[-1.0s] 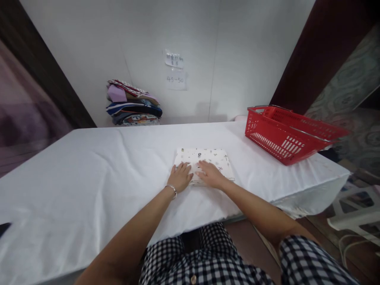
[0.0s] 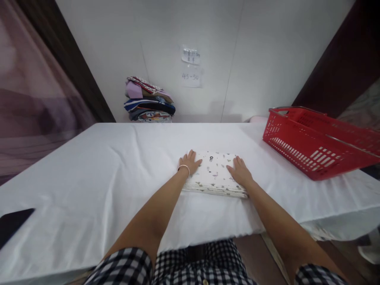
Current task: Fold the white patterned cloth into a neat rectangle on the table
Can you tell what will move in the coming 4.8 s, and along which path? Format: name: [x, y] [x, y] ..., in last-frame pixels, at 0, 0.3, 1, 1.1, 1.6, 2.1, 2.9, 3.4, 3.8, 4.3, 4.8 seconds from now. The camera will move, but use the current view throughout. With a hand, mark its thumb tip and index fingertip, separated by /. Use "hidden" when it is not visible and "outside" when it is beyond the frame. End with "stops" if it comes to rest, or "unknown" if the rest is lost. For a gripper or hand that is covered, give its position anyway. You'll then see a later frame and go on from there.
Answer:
white patterned cloth: [214, 173] [214, 172] [215, 171] [215, 172] [197, 168] [192, 170] stops
left hand: [201, 160]/[196, 153] [201, 160]/[196, 153] [199, 159]/[195, 153] [197, 159]/[192, 152] [178, 168]/[167, 161] [179, 184]/[179, 178] [177, 187]/[181, 184] stops
right hand: [229, 167]/[235, 159] [216, 162]/[222, 153] [233, 167]/[238, 160] [235, 173]/[239, 165] [221, 178]/[226, 168] [228, 181]/[225, 174] [225, 176]/[227, 179] [224, 178]/[228, 180] [222, 182]/[226, 184] [222, 183]/[225, 182] [223, 177]/[227, 174]

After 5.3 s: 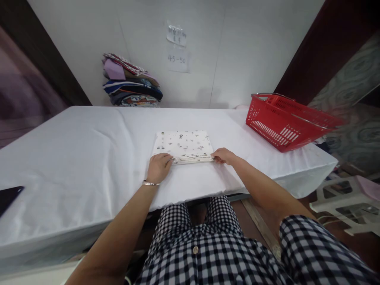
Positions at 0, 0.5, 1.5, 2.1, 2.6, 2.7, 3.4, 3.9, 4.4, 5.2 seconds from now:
left hand: [172, 160]/[174, 158] [172, 160]/[173, 159] [181, 154]/[181, 158] [180, 161]/[181, 160] [190, 166]/[191, 154] [190, 167]/[191, 155] [176, 150]/[172, 144] [172, 152]/[167, 145] stops
right hand: [209, 156]/[214, 156] [212, 155]/[215, 154] [205, 153]/[204, 157] [207, 160]/[203, 159] [194, 168]/[188, 160] [194, 166]/[188, 159] [189, 149]/[192, 142] [198, 149]/[203, 142] [173, 142]/[177, 135] [206, 152]/[212, 142]

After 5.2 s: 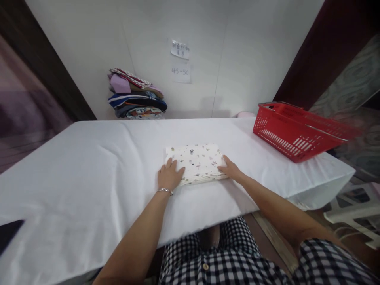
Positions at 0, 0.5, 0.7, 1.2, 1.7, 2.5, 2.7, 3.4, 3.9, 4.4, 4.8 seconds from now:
left hand: [183, 168]/[177, 162] [189, 172]/[184, 163] [196, 178]/[196, 169] [196, 177]/[197, 171] [196, 175]/[196, 176] [195, 175]/[195, 179] [197, 178]/[195, 179] [190, 181]/[202, 176] [190, 182]/[202, 177] [192, 182]/[202, 178] [192, 169]/[192, 163]
right hand: [219, 167]/[223, 155] [212, 163]/[213, 152] [200, 180]/[197, 168] [230, 162]/[225, 161] [228, 164]/[224, 166] [233, 167]/[228, 168] [231, 168]/[227, 168] [209, 161]/[204, 156] [211, 159]/[214, 151] [205, 152]/[208, 146] [205, 152]/[207, 147]

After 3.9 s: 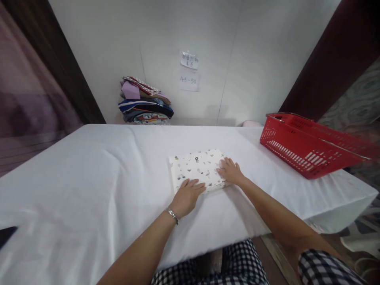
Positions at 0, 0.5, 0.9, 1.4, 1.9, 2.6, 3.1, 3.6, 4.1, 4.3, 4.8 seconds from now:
left hand: [193, 194]/[207, 190] [196, 194]/[207, 191] [196, 180]/[196, 173] [194, 181]/[190, 172] [186, 180]/[175, 169] [205, 185]/[205, 181] [209, 184]/[209, 184] [208, 184]/[207, 186] [198, 193]/[201, 185] [187, 193]/[191, 185] [181, 190]/[190, 181]
right hand: [217, 169]/[219, 161] [210, 162]/[213, 155] [210, 162]/[212, 155] [213, 162]/[212, 156] [228, 173]/[225, 167] [225, 184]/[219, 180] [225, 184]/[219, 184] [224, 190]/[220, 187] [223, 192]/[218, 188] [224, 192]/[217, 187] [225, 191]/[216, 185]

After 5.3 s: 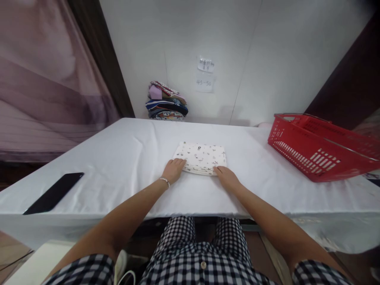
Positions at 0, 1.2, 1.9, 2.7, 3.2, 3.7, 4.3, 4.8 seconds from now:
white patterned cloth: [200, 158] [201, 168] [200, 169] [199, 169] [200, 167] [199, 167] [201, 169] [206, 165]
left hand: [180, 167]/[187, 162] [187, 145]/[185, 145] [185, 148]/[184, 146] [185, 148]/[182, 150] stops
right hand: [222, 175]/[212, 169] [221, 148]/[218, 145] [210, 149]/[208, 148] [205, 148]/[205, 151] [186, 160]/[185, 152] [205, 159]/[207, 151] [218, 160]/[222, 153] [227, 154]/[229, 147]

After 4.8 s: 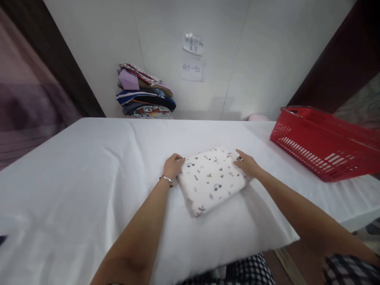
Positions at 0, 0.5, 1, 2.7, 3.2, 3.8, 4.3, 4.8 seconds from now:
white patterned cloth: [213, 179] [216, 169] [215, 169] [215, 177] [215, 179] [213, 178] [215, 176] [221, 176]
left hand: [184, 159]/[182, 161] [186, 161]/[184, 163] [184, 164]/[183, 165] [200, 193]/[196, 177] [197, 190]/[197, 177] [196, 184]/[188, 174] [200, 185]/[192, 174] [203, 184]/[195, 176]
right hand: [236, 161]/[236, 151] [199, 208]/[194, 189] [218, 209]/[203, 199] [239, 181]/[237, 170] [236, 180]/[232, 171] [237, 176]/[236, 169] [230, 164]/[230, 157] [214, 195]/[208, 192]

